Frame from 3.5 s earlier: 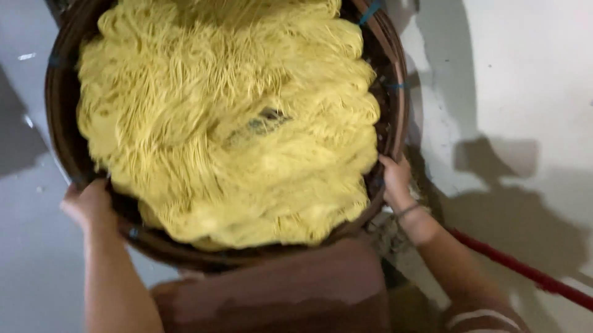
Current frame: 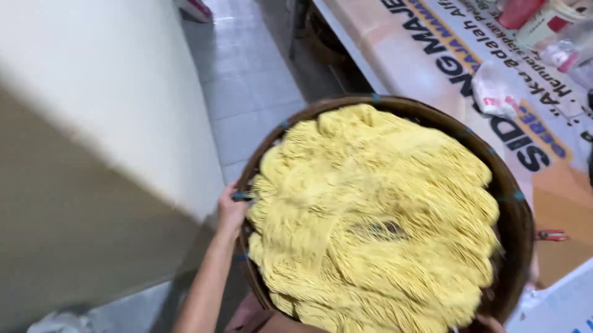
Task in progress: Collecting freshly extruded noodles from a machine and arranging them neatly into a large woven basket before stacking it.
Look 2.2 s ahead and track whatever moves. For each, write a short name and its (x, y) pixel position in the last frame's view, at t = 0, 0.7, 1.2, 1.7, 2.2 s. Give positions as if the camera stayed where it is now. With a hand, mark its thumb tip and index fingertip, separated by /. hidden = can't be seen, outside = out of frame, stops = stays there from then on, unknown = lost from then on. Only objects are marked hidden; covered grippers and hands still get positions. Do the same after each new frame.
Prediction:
round woven basket of yellow noodles: (382, 227) (345, 219) (344, 197) (330, 195) (329, 191)
left hand: (252, 200)/(241, 178) (225, 203)/(224, 177) (225, 204)/(223, 178) (206, 207)/(207, 199) (190, 206)/(193, 200)
right hand: (471, 310)/(459, 307) (453, 307)/(459, 300) (459, 306)/(461, 293) (450, 301)/(453, 289) (444, 304)/(446, 295)

